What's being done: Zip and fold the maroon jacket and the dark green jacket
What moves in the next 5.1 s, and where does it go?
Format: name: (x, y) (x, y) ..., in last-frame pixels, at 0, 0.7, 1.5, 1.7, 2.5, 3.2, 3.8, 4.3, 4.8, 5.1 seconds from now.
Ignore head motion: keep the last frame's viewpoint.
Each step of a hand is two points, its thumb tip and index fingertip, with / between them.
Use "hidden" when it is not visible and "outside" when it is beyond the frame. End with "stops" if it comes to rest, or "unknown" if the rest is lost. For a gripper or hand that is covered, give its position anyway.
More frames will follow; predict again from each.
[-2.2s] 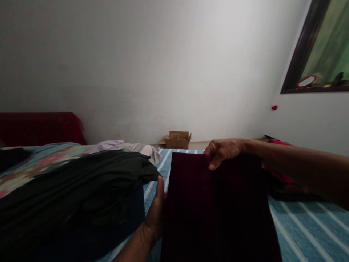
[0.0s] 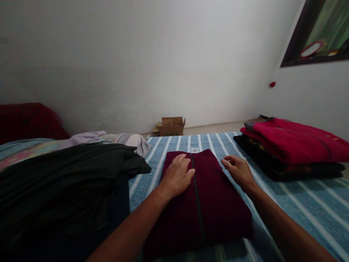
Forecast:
maroon zip jacket: (197, 196) (196, 197) (190, 189) (190, 189) (196, 191) (196, 181) (199, 188) (197, 194) (199, 200) (199, 200)
left hand: (192, 169)/(189, 162) (206, 180)/(198, 166) (163, 167)/(158, 165) (162, 172)/(158, 172) (209, 157)/(214, 159) (194, 144)/(202, 146) (207, 153)/(217, 148) (219, 177)/(215, 162) (209, 190)/(199, 176) (205, 195)/(195, 180)
right hand: (222, 159)/(222, 161) (229, 215)/(230, 186) (224, 168)/(224, 174) (217, 162)/(219, 168) (216, 166)/(218, 168) (213, 163)/(213, 164) (210, 161)/(210, 164) (217, 160)/(212, 165) (218, 177)/(219, 173) (217, 179)/(216, 175)

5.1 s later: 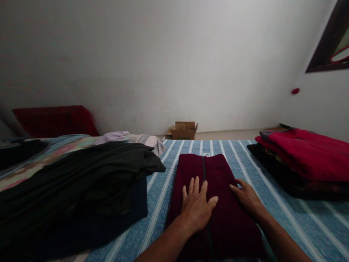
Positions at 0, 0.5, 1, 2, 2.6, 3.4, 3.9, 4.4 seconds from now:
maroon zip jacket: (210, 202) (207, 202) (208, 203) outside outside outside outside outside
left hand: (217, 197)/(206, 182) (188, 165)/(182, 165) (190, 162)/(187, 162) outside outside (199, 238)/(202, 247) (197, 240)/(195, 237) (192, 236)/(197, 231)
right hand: (229, 184)/(227, 180) (225, 167)/(231, 174) (219, 166)/(220, 169) outside outside outside outside outside

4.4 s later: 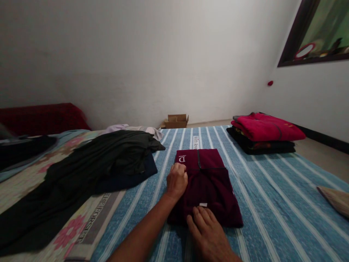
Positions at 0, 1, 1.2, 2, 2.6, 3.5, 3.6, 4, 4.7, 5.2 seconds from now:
maroon zip jacket: (202, 185) (201, 182) (203, 183) (202, 186) (200, 182) (198, 177) (198, 178) (197, 176) (198, 177) (198, 180)
left hand: (184, 174)/(187, 172) (193, 188)/(192, 173) (193, 188)/(192, 173) (218, 191)/(198, 176) (214, 191)/(196, 174) (217, 184)/(205, 172) (217, 183)/(206, 172) (218, 183)/(207, 172) (217, 184)/(207, 174) (216, 185)/(206, 176)
right hand: (192, 231)/(187, 218) (216, 216)/(214, 203) (218, 225)/(212, 209) (222, 230)/(213, 216) (219, 178)/(213, 174) (208, 162)/(208, 164) (208, 162)/(208, 164) (207, 161)/(206, 164) (205, 161)/(203, 163) (198, 167)/(198, 159)

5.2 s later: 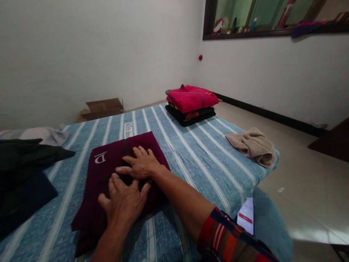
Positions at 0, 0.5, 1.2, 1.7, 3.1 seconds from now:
maroon zip jacket: (123, 182) (123, 182) (123, 182) (123, 182) (128, 192)
left hand: (147, 180)/(137, 174) (146, 183)/(138, 176) (146, 186)/(135, 179) (147, 187)/(135, 178) unknown

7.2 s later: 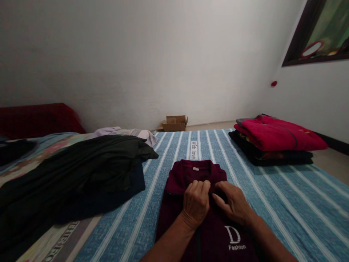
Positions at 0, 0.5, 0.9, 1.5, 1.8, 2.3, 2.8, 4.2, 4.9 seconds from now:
left hand: (204, 191)/(210, 190) (203, 198)/(212, 193) (207, 194)/(210, 185) (204, 193)/(205, 179) (204, 194)/(207, 183) (204, 195)/(207, 182) (202, 195)/(203, 179) (166, 198)/(181, 186) (176, 189)/(178, 193)
right hand: (214, 195)/(215, 193) (214, 193)/(218, 192) (215, 193)/(208, 177) (212, 191)/(212, 189) (211, 190)/(213, 190) (215, 194)/(201, 186) (209, 193)/(206, 196) (205, 198)/(207, 197) (192, 195)/(193, 195)

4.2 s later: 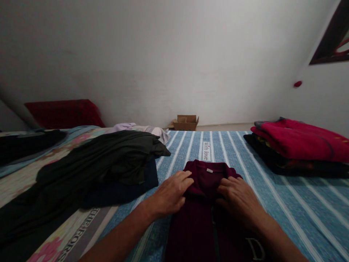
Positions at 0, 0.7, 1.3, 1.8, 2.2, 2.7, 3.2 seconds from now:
left hand: (181, 196)/(196, 185) (190, 188)/(192, 192) (193, 188)/(194, 185) (194, 177)/(204, 180) (196, 175)/(199, 177) (196, 175)/(199, 178) (196, 175)/(202, 179)
right hand: (220, 201)/(222, 200) (205, 196)/(207, 196) (209, 195)/(200, 186) (209, 195)/(199, 188) (210, 195)/(201, 191) (204, 193)/(202, 192) (208, 193)/(203, 181)

